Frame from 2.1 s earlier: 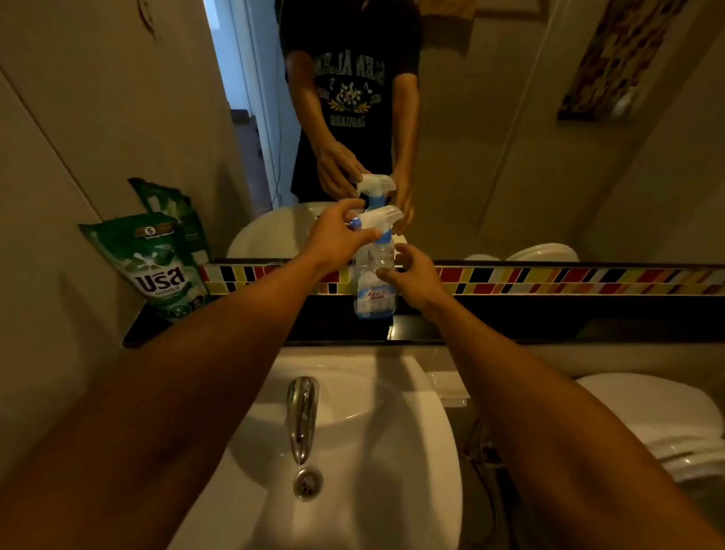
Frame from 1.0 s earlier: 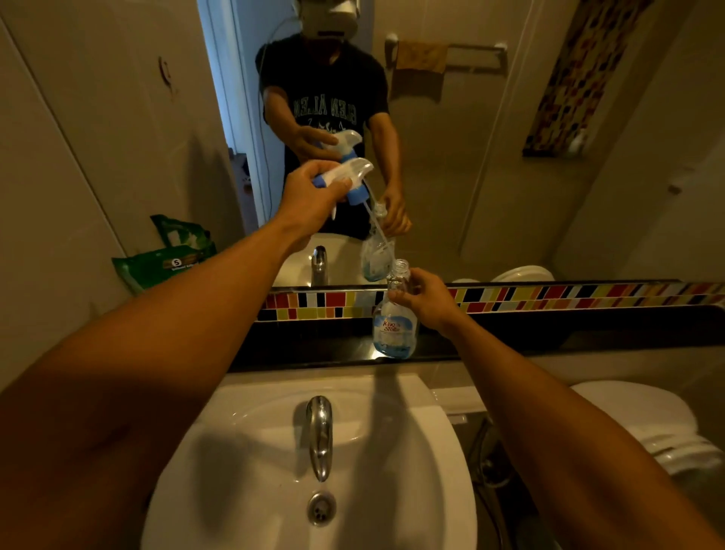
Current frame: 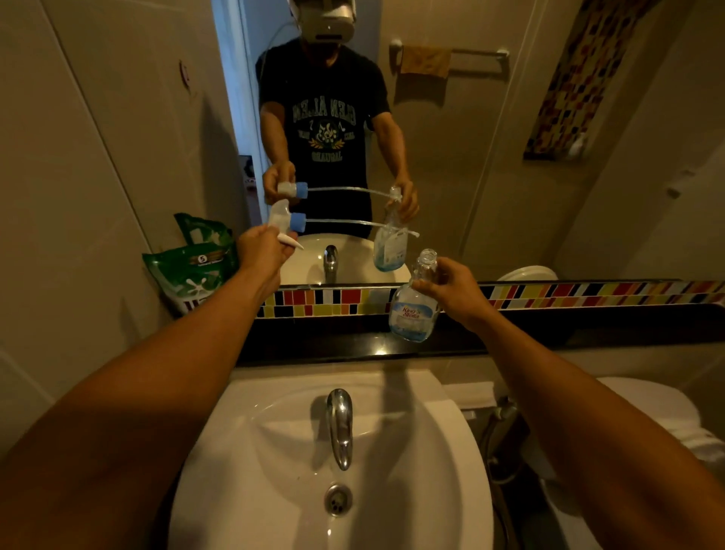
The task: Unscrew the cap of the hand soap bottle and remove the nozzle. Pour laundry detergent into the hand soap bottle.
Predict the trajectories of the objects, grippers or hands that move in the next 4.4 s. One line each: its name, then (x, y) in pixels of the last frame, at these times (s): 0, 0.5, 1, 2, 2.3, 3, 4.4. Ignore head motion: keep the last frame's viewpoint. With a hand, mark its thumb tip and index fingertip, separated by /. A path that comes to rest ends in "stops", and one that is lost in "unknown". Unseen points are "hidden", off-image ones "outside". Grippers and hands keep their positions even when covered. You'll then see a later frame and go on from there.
clear plastic bottle with blue label: (416, 305) (368, 307) (347, 313) (353, 307) stops
white and blue spray nozzle with tube: (283, 219) (293, 299) (296, 326) (287, 334) hidden hidden hidden
green laundry detergent pouch: (190, 280) (190, 280) (190, 280) (190, 280) (190, 280) (187, 290) (319, 288)
left hand: (279, 233)/(282, 225) (286, 309)/(290, 304) (290, 333)/(287, 338) (219, 323)/(214, 321) (166, 304)/(141, 293) (162, 287)/(168, 295) (275, 248)/(281, 242)
right hand: (414, 284)/(418, 267) (369, 283)/(370, 268) (346, 293)/(346, 275) (288, 311)/(290, 307) (247, 296)/(247, 283) (233, 284)/(227, 289) (309, 326)/(351, 273)

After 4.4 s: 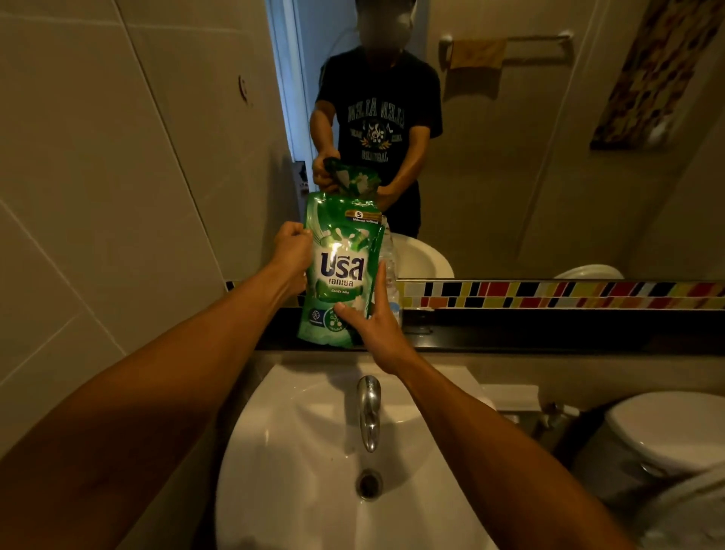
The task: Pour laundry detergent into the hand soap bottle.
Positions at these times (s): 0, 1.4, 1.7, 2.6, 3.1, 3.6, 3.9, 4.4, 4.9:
left hand: (309, 237)/(314, 231) (317, 239)/(318, 215) (319, 236)/(321, 213) (324, 235)/(326, 212) (324, 234)/(325, 212) (323, 231)/(326, 209) stops
right hand: (337, 310)/(380, 262) (331, 301)/(370, 267) (329, 301)/(367, 269) (329, 296)/(366, 267) (326, 297)/(362, 267) (326, 295)/(365, 266) (324, 293)/(364, 266) (322, 292)/(357, 265) (319, 289)/(357, 265)

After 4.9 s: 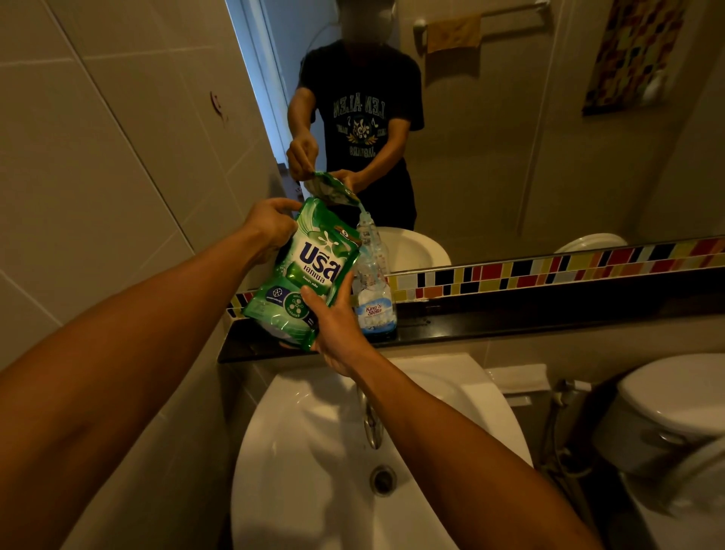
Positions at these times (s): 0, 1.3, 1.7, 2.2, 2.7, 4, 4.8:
green laundry detergent pouch: (308, 272) (308, 268) (308, 267) (309, 265) (310, 266) (334, 291) (287, 295)
left hand: (296, 232)/(302, 209) (299, 222)/(304, 203) (299, 220)/(305, 201) (300, 220)/(307, 200) (300, 218)/(308, 200) (302, 272)/(309, 262) (258, 280)/(260, 275)
right hand: (300, 294)/(338, 265) (298, 289)/(338, 263) (297, 286)/(339, 264) (297, 286)/(339, 266) (298, 286)/(339, 266) (336, 314)/(372, 276) (323, 282)/(317, 286)

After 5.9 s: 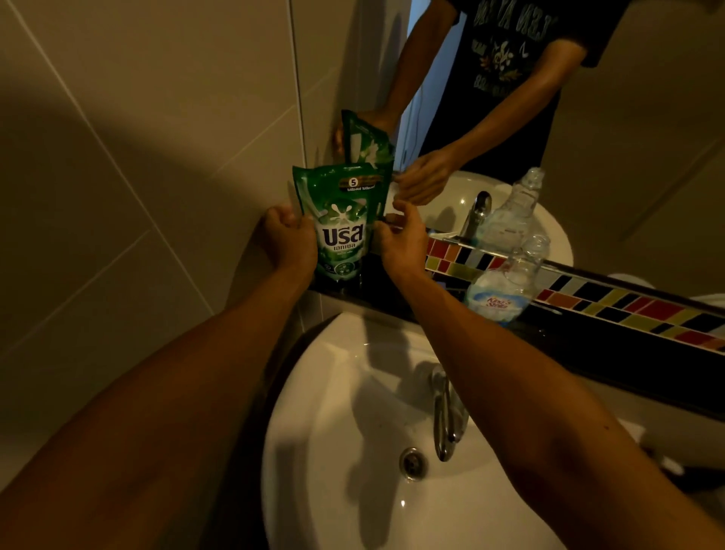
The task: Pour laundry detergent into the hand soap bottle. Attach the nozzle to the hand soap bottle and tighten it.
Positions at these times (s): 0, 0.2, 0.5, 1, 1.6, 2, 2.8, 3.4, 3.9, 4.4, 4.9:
clear plastic bottle with blue label: (506, 287) (506, 287) (506, 287) (506, 287) (502, 287) (505, 292) (549, 350) (560, 368) (546, 348) (535, 333) (540, 331)
white and blue spray nozzle with tube: hidden hidden (427, 290) (427, 290) (430, 287) (408, 262) (438, 136) (499, 114) (575, 162) (595, 205) (586, 205)
left hand: (308, 221)/(295, 211) (348, 253)/(344, 246) (405, 287)/(398, 272) (430, 290)/(406, 272) (436, 298)/(419, 274) (420, 273)/(405, 254) (450, 153)/(428, 118) (505, 131)/(496, 90) (568, 189)/(582, 139) (584, 228)/(614, 177) (577, 228)/(602, 179)
right hand: (379, 223)/(390, 206) (391, 258)/(403, 240) (447, 306)/(459, 290) (509, 312)/(548, 283) (493, 305)/(504, 269) (492, 304)/(505, 270) (532, 354)/(551, 311) (541, 369)/(557, 329) (529, 336)/(546, 304) (529, 304)/(530, 286) (527, 299)/(528, 287)

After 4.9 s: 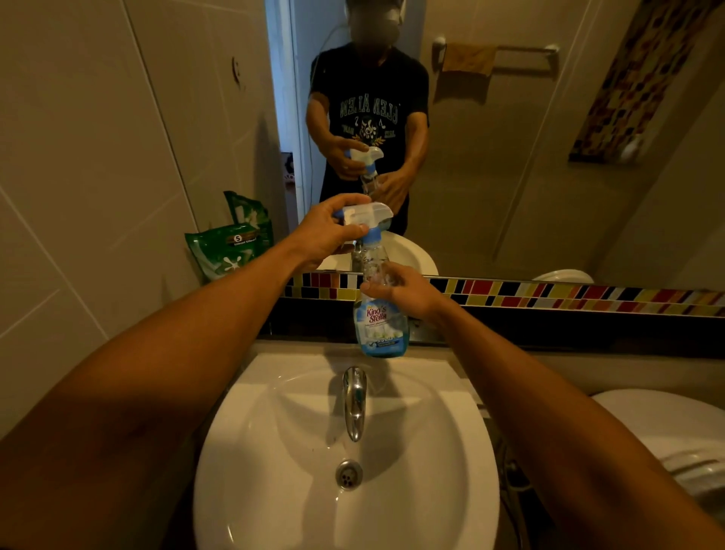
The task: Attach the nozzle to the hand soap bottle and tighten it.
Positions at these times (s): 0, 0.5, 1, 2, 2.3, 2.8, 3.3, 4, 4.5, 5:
white and blue spray nozzle with tube: (367, 217) (363, 213) (364, 210) (364, 205) (362, 203) (366, 205) (365, 205) (367, 205) (364, 206) (370, 208)
left hand: (369, 231)/(371, 202) (374, 230)/(366, 198) (372, 227)/(364, 194) (371, 227)/(362, 191) (373, 226)/(359, 190) (371, 225)/(362, 192) (370, 222)/(360, 192) (371, 223)/(364, 191) stops
right hand: (363, 284)/(366, 278) (358, 280)/(362, 274) (358, 278)/(363, 273) (355, 276)/(360, 258) (354, 274)/(360, 256) (360, 277)/(367, 260) (359, 276)/(366, 259) (362, 276)/(368, 258) stops

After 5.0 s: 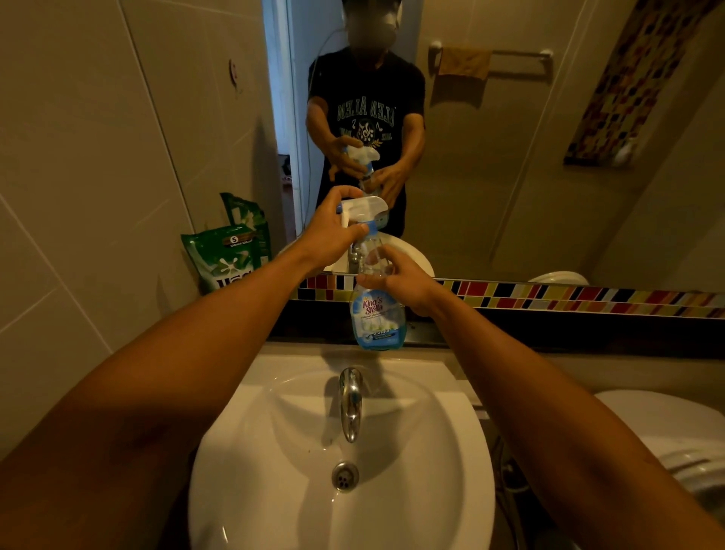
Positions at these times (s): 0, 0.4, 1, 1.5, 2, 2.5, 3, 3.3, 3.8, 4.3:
clear plastic bottle with blue label: (377, 298) (377, 300) (376, 299) (373, 301) (371, 308) (374, 306) (403, 300) (417, 294) (423, 293) (423, 290)
white and blue spray nozzle with tube: (365, 210) (364, 212) (361, 210) (362, 210) (363, 216) (374, 226) (415, 240) (426, 242) stops
left hand: (368, 227)/(361, 196) (368, 227)/(359, 197) (374, 226)/(357, 197) (373, 228)/(364, 195) (374, 233)/(366, 201) (380, 236)/(368, 194) (389, 307)/(376, 284) (411, 300)/(405, 283) (420, 298)/(411, 286) (420, 298)/(413, 286)
right hand: (357, 279)/(366, 263) (356, 279)/(364, 264) (355, 278)/(362, 263) (356, 283)/(357, 264) (357, 292)/(357, 276) (364, 282)/(370, 269) (402, 283)/(405, 264) (414, 277)/(418, 259) (420, 276)/(425, 254) (419, 280)/(431, 251)

